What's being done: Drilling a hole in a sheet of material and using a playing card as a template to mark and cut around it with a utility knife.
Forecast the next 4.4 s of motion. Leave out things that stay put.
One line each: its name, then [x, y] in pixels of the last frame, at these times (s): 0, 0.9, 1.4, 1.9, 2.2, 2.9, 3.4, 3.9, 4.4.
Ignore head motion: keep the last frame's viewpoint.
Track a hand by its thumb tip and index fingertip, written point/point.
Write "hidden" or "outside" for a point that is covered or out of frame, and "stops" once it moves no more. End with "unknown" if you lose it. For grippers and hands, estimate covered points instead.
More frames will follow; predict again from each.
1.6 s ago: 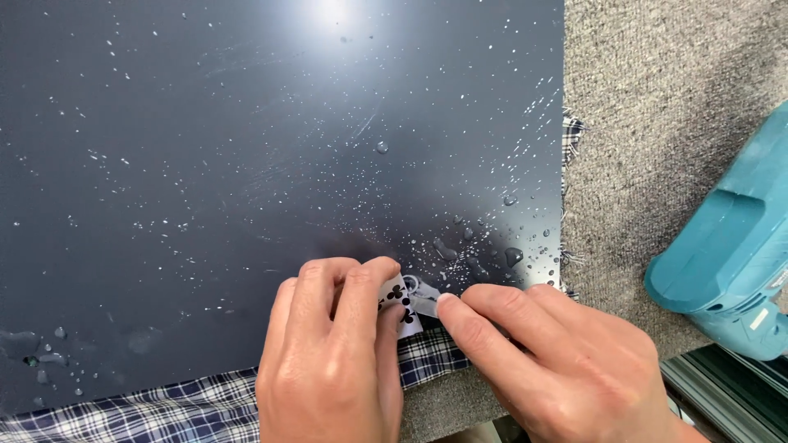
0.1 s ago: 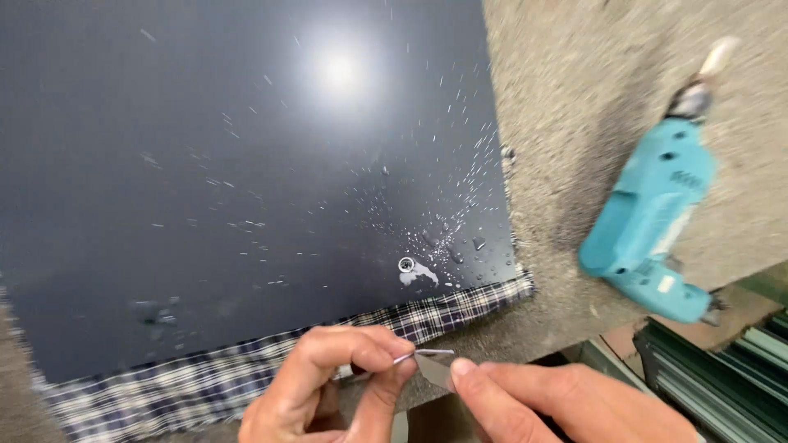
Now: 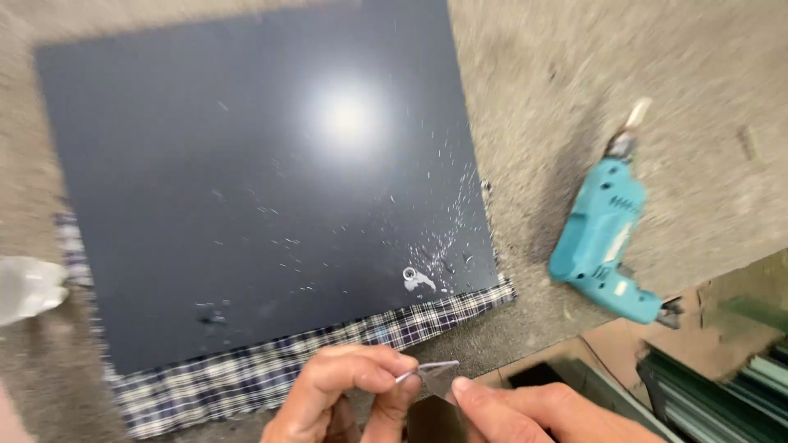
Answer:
playing card piece, nine of clubs: [430, 367] hidden hidden hidden hidden hidden hidden hidden outside
utility knife blade: [440, 385] hidden hidden hidden hidden hidden hidden hidden outside

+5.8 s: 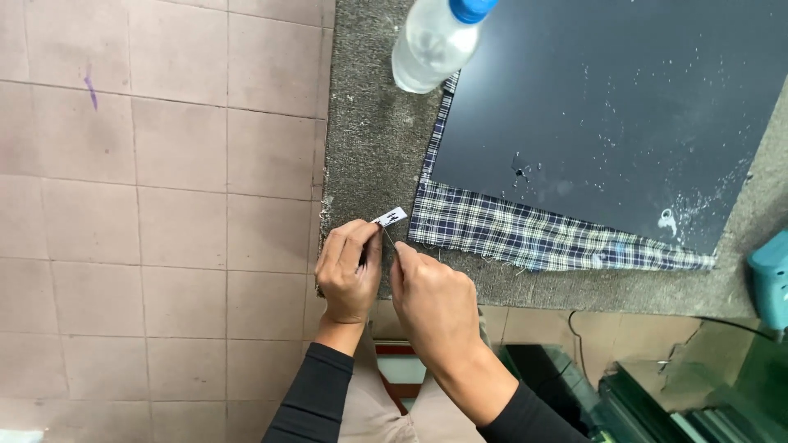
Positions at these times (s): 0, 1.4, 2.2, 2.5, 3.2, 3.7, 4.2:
utility knife blade: [390, 240] [390, 242] [399, 246] [398, 243] [401, 244] [402, 245] [391, 223]
right hand: [404, 266]/[398, 250] [400, 255]/[404, 275] [410, 268]/[420, 291] [409, 264]/[421, 287] [413, 268]/[423, 287] [413, 266]/[422, 288] [403, 246]/[416, 269]

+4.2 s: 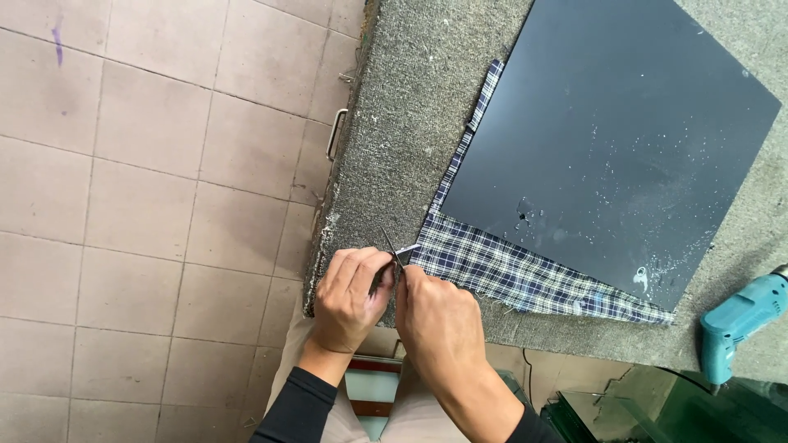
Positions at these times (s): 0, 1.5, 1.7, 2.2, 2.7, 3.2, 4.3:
utility knife blade: [394, 251] [402, 276] [399, 276] [397, 267] [401, 282] hidden [397, 267]
right hand: [404, 276]/[414, 301] [411, 299]/[424, 326] [409, 295]/[421, 322] [401, 278]/[412, 303] [403, 291]/[416, 318] [415, 296]/[423, 322] [404, 277]/[414, 300]

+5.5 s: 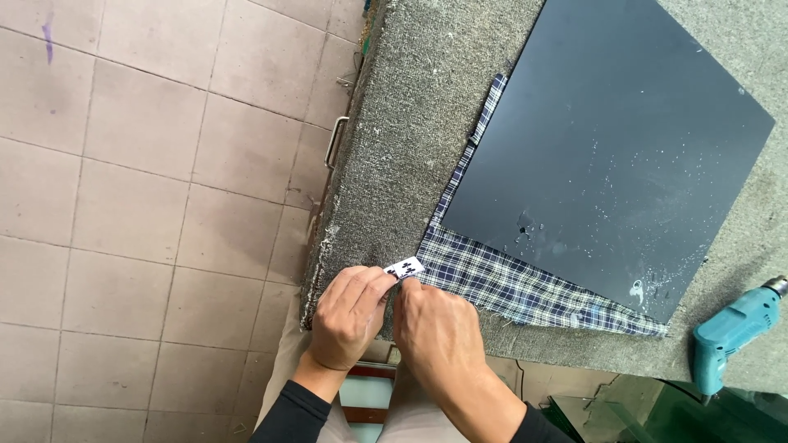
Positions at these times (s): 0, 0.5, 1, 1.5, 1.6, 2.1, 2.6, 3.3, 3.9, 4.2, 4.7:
playing card piece, nine of clubs: [405, 268] [407, 266] [403, 267] [402, 266] [402, 265] [402, 265] [403, 271] [404, 265] [398, 249] [398, 249] [396, 266]
playing card offcut: hidden hidden hidden hidden hidden hidden hidden [383, 279] [381, 287] [292, 255] hidden
utility knife blade: [399, 281] [398, 276] [402, 283] [405, 285] [407, 283] [399, 276] [394, 276] [385, 280] [377, 256] [370, 289] [665, 389]
left hand: [387, 277]/[394, 276] [390, 278]/[390, 269] [377, 270]/[385, 274] [374, 269]/[387, 270] [374, 268]/[387, 269] [370, 269]/[387, 268] [371, 268]/[382, 270] [373, 269]/[384, 270] [378, 276]/[387, 285] [286, 255]/[302, 233] [402, 271]/[405, 260]
right hand: [410, 291]/[414, 314] [404, 285]/[411, 308] [409, 298]/[415, 320] [414, 300]/[418, 326] [412, 298]/[417, 324] [407, 287]/[411, 312] [399, 285]/[405, 307] [403, 296]/[402, 323] [395, 300]/[395, 305] [391, 326]/[393, 340] [671, 409]/[640, 405]

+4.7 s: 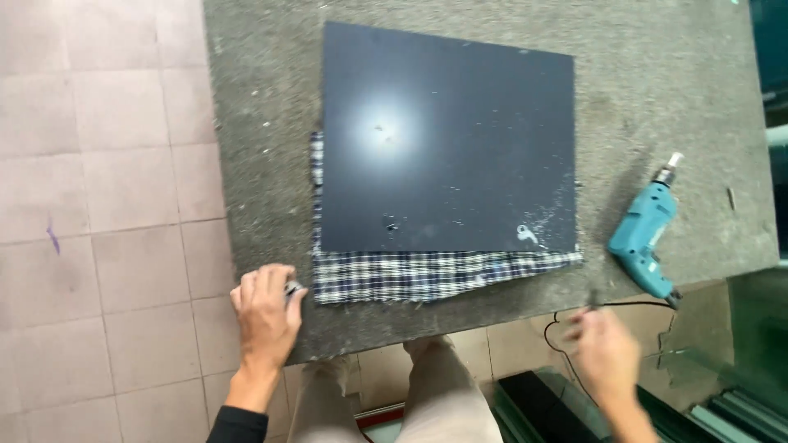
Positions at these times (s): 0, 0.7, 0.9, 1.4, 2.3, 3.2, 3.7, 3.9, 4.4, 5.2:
playing card piece, nine of clubs: [293, 289] [532, 277] [538, 251] [516, 251] [507, 240] [509, 241] [489, 250] [391, 253] [372, 243] [371, 244]
utility knife blade: [593, 303] [670, 268] stops
left hand: [301, 291]/[296, 282] [535, 270]/[531, 269] [546, 249]/[542, 240] [517, 246]/[519, 232] [519, 231]/[516, 226] [520, 227]/[522, 225] [489, 239]/[501, 232] [408, 246]/[406, 231] [382, 232]/[381, 235] [380, 230]/[382, 235]
right hand: [593, 318]/[573, 325] [557, 282]/[548, 269] [541, 259]/[539, 257] [518, 252]/[517, 251] [522, 255]/[507, 266] [520, 258]/[505, 267] [518, 262]/[502, 267] [521, 261]/[506, 267] stops

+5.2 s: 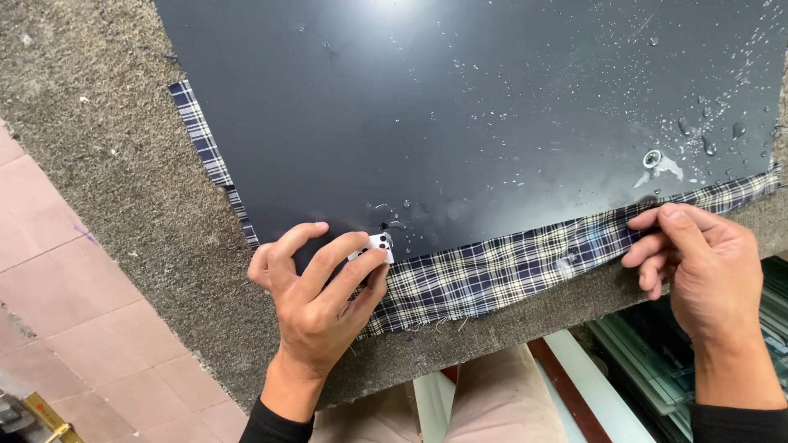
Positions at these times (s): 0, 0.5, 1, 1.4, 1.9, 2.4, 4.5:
left hand: [376, 244]/[380, 261] [376, 247]/[380, 270] [373, 269]/[384, 278] [372, 263]/[383, 272] [389, 280]/[374, 262] [337, 355]/[213, 351] unknown
right hand: [661, 205]/[631, 224] [662, 209]/[632, 223] [663, 213]/[629, 225] [663, 209]/[633, 223] [664, 208]/[635, 222] [669, 209]/[634, 229] outside

